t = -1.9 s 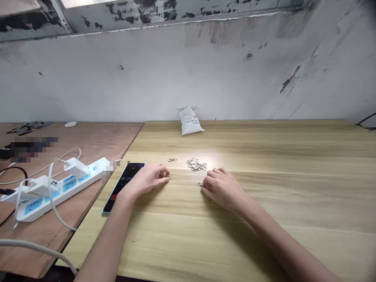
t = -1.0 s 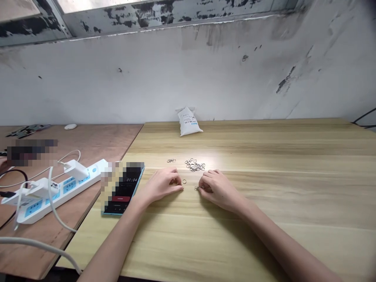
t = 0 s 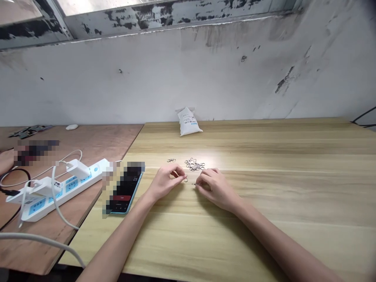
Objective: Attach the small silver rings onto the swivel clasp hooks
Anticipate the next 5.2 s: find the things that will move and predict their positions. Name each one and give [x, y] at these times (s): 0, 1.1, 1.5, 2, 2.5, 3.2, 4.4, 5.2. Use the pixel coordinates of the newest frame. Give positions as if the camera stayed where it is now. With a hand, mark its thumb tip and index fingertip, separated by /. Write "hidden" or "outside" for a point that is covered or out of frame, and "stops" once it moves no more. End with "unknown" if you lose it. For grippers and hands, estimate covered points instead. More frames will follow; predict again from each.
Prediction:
small silver ring: [186, 180] hidden hidden [194, 185] [186, 181] hidden hidden hidden
silver swivel clasp hook: [194, 185] hidden hidden [197, 187] [208, 195] [206, 194] hidden [200, 188]
left hand: [187, 176]/[186, 178] [195, 183]/[195, 183] [194, 179]/[194, 175] [193, 185]/[192, 188] [186, 181]/[187, 177] [185, 178]/[185, 176] [182, 177]/[181, 177] [181, 177]/[179, 178]
right hand: [199, 184]/[199, 186] [193, 184]/[191, 182] [196, 180]/[190, 181] [200, 189]/[199, 194] [206, 176]/[204, 177] [214, 195]/[211, 194] [207, 182]/[208, 190] [206, 184]/[207, 192]

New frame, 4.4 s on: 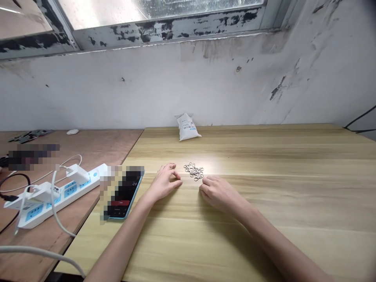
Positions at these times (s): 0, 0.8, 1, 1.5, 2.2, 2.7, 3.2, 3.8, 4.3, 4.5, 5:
silver swivel clasp hook: hidden [199, 193] [197, 192] [194, 189] [193, 187] [193, 187] [192, 187] [191, 185] [188, 186] [190, 188] [190, 190]
left hand: [181, 181]/[180, 182] [180, 181]/[178, 183] [181, 179]/[179, 182] [184, 182]/[184, 183] [188, 187]/[187, 188] [188, 187]/[187, 188] [188, 188]/[187, 188] [186, 180]/[186, 181] [187, 178]/[187, 179] [189, 182]/[190, 183] [191, 184]/[192, 185]
right hand: [205, 187]/[206, 195] [205, 189]/[205, 197] [204, 189]/[201, 192] [199, 187]/[200, 190] [199, 183]/[198, 186] [199, 183]/[197, 185] [198, 185]/[195, 187] [197, 186]/[192, 188] [191, 189]/[195, 192] [198, 183]/[191, 181] [194, 188]/[188, 188]

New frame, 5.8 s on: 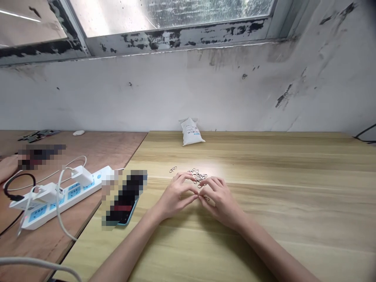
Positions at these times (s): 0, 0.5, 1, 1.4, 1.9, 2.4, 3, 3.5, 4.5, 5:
left hand: [197, 197]/[200, 195] [197, 198]/[197, 199] [199, 200]/[201, 200] [199, 206]/[200, 203] [197, 199]/[198, 199] [198, 196]/[200, 196] [197, 197]/[196, 198] [197, 198]/[196, 200] [197, 197]/[197, 198] [196, 199]/[198, 201]
right hand: [201, 195]/[201, 199] [200, 199]/[194, 201] [203, 197]/[201, 201] [201, 200]/[199, 206] [201, 195]/[201, 203] [201, 191]/[201, 199] [199, 196]/[198, 200] [200, 196]/[198, 199] [199, 197]/[197, 203] [199, 201]/[197, 207]

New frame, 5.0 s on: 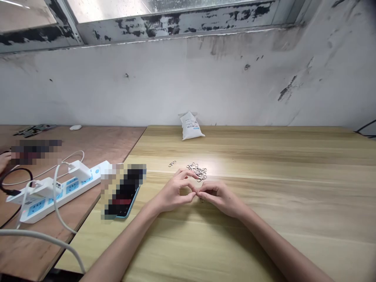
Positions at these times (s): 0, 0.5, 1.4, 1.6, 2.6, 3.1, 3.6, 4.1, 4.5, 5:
small silver ring: hidden [195, 191] hidden hidden [194, 186] [193, 187] [181, 194] stops
silver swivel clasp hook: hidden [198, 191] [197, 188] [197, 187] [198, 183] [191, 195] [210, 203] stops
left hand: [195, 193]/[196, 195] [192, 191]/[193, 194] [193, 188]/[195, 190] [192, 187]/[194, 188] [192, 186]/[194, 188] [190, 186]/[190, 189] [183, 183]/[183, 184] [195, 173]/[195, 176] [200, 180]/[201, 181] [199, 180]/[201, 184]
right hand: [198, 194]/[196, 200] [199, 192]/[199, 195] [199, 188]/[196, 188] [198, 189]/[192, 189] [204, 185]/[198, 184] [195, 201]/[195, 208] [210, 181]/[207, 183] [208, 179]/[205, 179] [204, 184]/[198, 187] [205, 180]/[203, 187]

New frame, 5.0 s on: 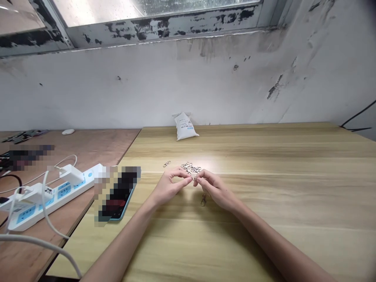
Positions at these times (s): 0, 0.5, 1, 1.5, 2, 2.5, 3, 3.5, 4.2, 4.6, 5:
silver swivel clasp hook: [194, 179] [195, 181] [196, 180] [197, 180] [198, 181] [194, 180] [194, 196] [202, 197] stops
small silver ring: [192, 179] [193, 181] [194, 181] [195, 183] [195, 183] [191, 181] [176, 192] [179, 192] stops
left hand: [192, 179]/[194, 182] [193, 179]/[192, 185] [192, 182]/[197, 182] [193, 187]/[198, 189] [192, 186]/[195, 188] [189, 180]/[191, 182] [177, 181]/[177, 184] [174, 186]/[176, 190] [190, 183]/[193, 182] [194, 184]/[195, 182] [192, 184]/[194, 186]
right hand: [198, 179]/[196, 185] [196, 178]/[195, 183] [195, 182]/[198, 189] [196, 183]/[198, 190] [196, 184]/[199, 194] [199, 181]/[196, 182] [196, 190]/[194, 195] [200, 180]/[201, 184] [196, 181]/[195, 180] [195, 177]/[195, 178] [194, 181]/[190, 180]

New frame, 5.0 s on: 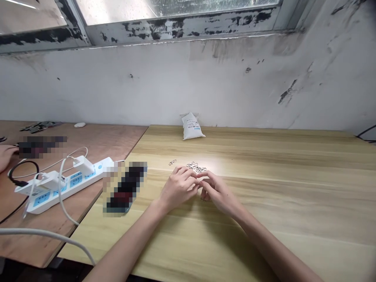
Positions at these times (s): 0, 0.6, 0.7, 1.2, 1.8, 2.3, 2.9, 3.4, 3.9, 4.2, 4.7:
left hand: [197, 183]/[199, 186] [194, 184]/[195, 187] [195, 185]/[196, 187] [193, 180]/[194, 181] [194, 182]/[196, 183] [196, 182]/[196, 182] [196, 180]/[200, 175] [196, 180]/[197, 179] [196, 182]/[195, 183] [197, 184]/[195, 187] [194, 179]/[194, 179]
right hand: [200, 180]/[196, 179] [201, 180]/[201, 187] [199, 181]/[201, 188] [198, 180]/[196, 188] [203, 173]/[203, 186] [202, 174]/[201, 188] [203, 174]/[199, 184] [200, 177]/[197, 187] [201, 178]/[197, 186] [202, 178]/[198, 184] [198, 185]/[195, 184]

